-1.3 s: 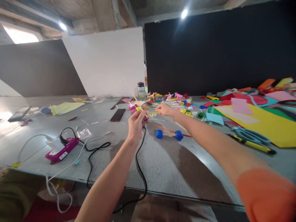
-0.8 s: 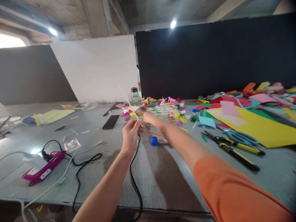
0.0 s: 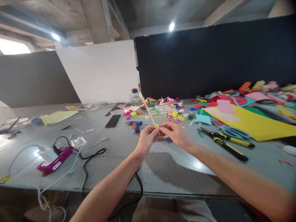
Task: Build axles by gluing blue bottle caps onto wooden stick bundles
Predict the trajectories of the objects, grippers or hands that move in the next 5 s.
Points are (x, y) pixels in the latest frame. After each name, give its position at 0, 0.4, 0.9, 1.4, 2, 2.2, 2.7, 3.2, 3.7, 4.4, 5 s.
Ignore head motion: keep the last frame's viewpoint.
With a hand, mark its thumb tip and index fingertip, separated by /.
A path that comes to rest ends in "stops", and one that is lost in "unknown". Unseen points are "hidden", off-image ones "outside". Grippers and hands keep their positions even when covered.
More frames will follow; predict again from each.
long wooden stick: (149, 113) (153, 116) (160, 116) (160, 119) (165, 119) (166, 119) (149, 109) (148, 114) (163, 118) (165, 120) (167, 121)
short yellow straw piece: (158, 126) (163, 133) (165, 134) (169, 136) (168, 139) (170, 141) (171, 121) (164, 126) (163, 126) (160, 127) (160, 127)
left hand: (162, 128)/(159, 131) (166, 130)/(165, 134) (175, 136)/(174, 141) (173, 135)/(172, 141) (174, 138)/(171, 144) (174, 139)/(171, 145) (162, 126)/(161, 132) (155, 125)/(151, 126) (167, 132)/(165, 136) (170, 134)/(168, 138) (171, 136)/(169, 139)
right hand: (161, 128)/(159, 130) (166, 131)/(161, 128) (167, 126)/(158, 121) (168, 133)/(170, 137) (168, 135)/(171, 139) (168, 135)/(171, 139) (168, 116)/(170, 119) (158, 122)/(160, 120) (157, 124)/(160, 129) (161, 124)/(166, 132) (162, 127)/(169, 133)

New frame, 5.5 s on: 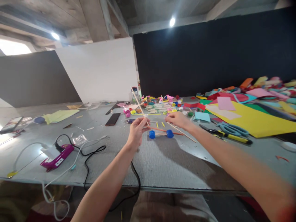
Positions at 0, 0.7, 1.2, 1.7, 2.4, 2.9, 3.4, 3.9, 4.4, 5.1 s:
long wooden stick: (140, 107) (141, 111) (151, 111) (155, 115) (157, 116) (157, 117) (160, 115) (159, 116) (160, 117) (161, 114)
short yellow straw piece: (163, 124) (152, 120) (155, 128) (155, 132) (156, 133) (156, 135) (157, 135) (157, 135) (157, 137) (158, 134)
left hand: (148, 118)/(147, 121) (150, 120)/(148, 123) (157, 125)/(155, 128) (158, 127)/(156, 130) (159, 128)/(159, 131) (160, 130)/(159, 131) (161, 131)/(161, 134) (162, 130)/(160, 134) (163, 131)/(161, 136) (162, 129)/(161, 132)
right hand: (162, 118)/(164, 119) (150, 123)/(152, 124) (153, 130)/(161, 133) (152, 131)/(161, 134) (153, 123)/(159, 129) (153, 126)/(157, 130) (154, 128)/(159, 130) (153, 127)/(158, 130) (154, 129)/(159, 131) (184, 109)/(185, 113)

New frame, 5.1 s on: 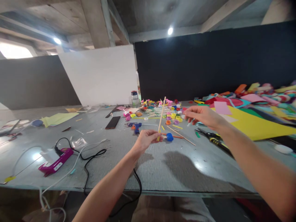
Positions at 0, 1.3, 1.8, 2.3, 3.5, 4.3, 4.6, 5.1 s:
long wooden stick: (162, 117) (166, 115) (172, 120) (173, 122) (171, 124) (172, 124) (175, 120) (176, 119)
short yellow straw piece: (159, 138) (162, 139) (165, 144) (164, 145) (164, 145) (166, 145) (167, 142) (168, 143)
black and yellow pliers: (216, 139) (223, 140) (187, 142) (185, 143) stops
left hand: (163, 132)/(162, 135) (166, 134)/(166, 136) (170, 140)/(169, 144) (170, 141)/(169, 145) stops
right hand: (183, 113)/(184, 117) (222, 145)/(214, 135) (191, 150)/(179, 141) (188, 150)/(177, 141) (185, 150)/(177, 142) (186, 150)/(179, 143) (184, 150)/(178, 143) (187, 151)/(178, 141)

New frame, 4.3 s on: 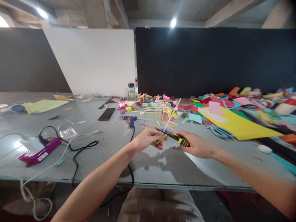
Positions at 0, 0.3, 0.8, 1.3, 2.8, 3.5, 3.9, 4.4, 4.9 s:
long wooden stick: (170, 119) (173, 115) (175, 114) (182, 114) (180, 116) (184, 126) (183, 125) (181, 124) (180, 123)
short yellow straw piece: (161, 140) (163, 137) (164, 138) (165, 136) (166, 135) hidden hidden hidden (166, 136)
black and yellow pliers: (180, 140) (180, 140) (180, 140) (183, 141) (183, 141) (202, 134) (225, 139) stops
left hand: (167, 136)/(165, 142) (166, 135)/(165, 141) (166, 135)/(166, 141) (167, 133)/(168, 140) (168, 131)/(168, 138) (164, 133)/(166, 134) (162, 134)/(163, 136) (161, 134)/(161, 138) (166, 131)/(165, 137)
right hand: (180, 146)/(174, 138) (178, 145)/(173, 138) (181, 146)/(173, 136) (180, 147)/(175, 140) (181, 146)/(175, 139) (196, 136)/(200, 142) (165, 133)/(165, 135) (166, 132)/(166, 137) (180, 122)/(177, 124)

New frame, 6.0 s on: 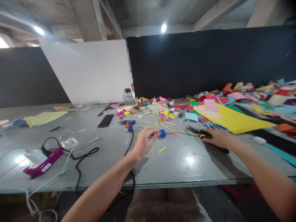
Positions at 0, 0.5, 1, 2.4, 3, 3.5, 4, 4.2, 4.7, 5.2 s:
black and yellow pliers: (205, 134) (209, 136) (182, 138) (177, 138) (177, 139) stops
short cut wooden stick piece: (157, 133) (158, 133) (161, 133) (162, 135) (161, 135) (161, 134) (164, 138) stops
left hand: (159, 133)/(161, 135) (159, 133)/(161, 134) (165, 135)/(165, 138) (164, 136)/(164, 139) (164, 135)/(166, 140) (164, 134)/(166, 140) (166, 137)/(165, 144) (165, 136)/(165, 143) (165, 137)/(166, 144) (165, 136)/(166, 142)
right hand: (202, 137)/(206, 134) (215, 139)/(214, 135) (183, 148)/(178, 136) (183, 146)/(180, 142) (182, 147)/(177, 138) (181, 148)/(176, 138) (186, 148)/(182, 143) (183, 148)/(180, 143) (181, 150)/(179, 144) (183, 147)/(180, 143)

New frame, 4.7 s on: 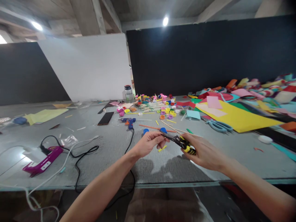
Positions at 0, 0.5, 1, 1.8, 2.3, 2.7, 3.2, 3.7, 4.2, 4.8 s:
black and yellow pliers: (183, 144) (182, 142) (182, 142) (185, 140) (183, 142) (181, 142) (180, 142) (178, 142) (177, 141) (180, 142)
short cut wooden stick piece: (164, 137) (166, 136) (162, 134) (161, 135) (160, 130) (162, 134) stops
left hand: (167, 137)/(167, 144) (167, 136)/(167, 141) (166, 136)/(163, 139) (165, 133)/(163, 135) (159, 128)/(156, 130) (166, 135)/(164, 136) (165, 132)/(164, 136) (165, 133)/(162, 138) (167, 134)/(164, 139) (166, 133)/(163, 135)
right hand: (183, 149)/(181, 144) (185, 147)/(182, 142) (185, 148)/(181, 140) (182, 143)/(182, 139) (179, 147)/(180, 139) (179, 147)/(179, 140) (178, 147)/(179, 139) (178, 148)/(178, 142) (180, 148)/(179, 145) (181, 147)/(178, 140)

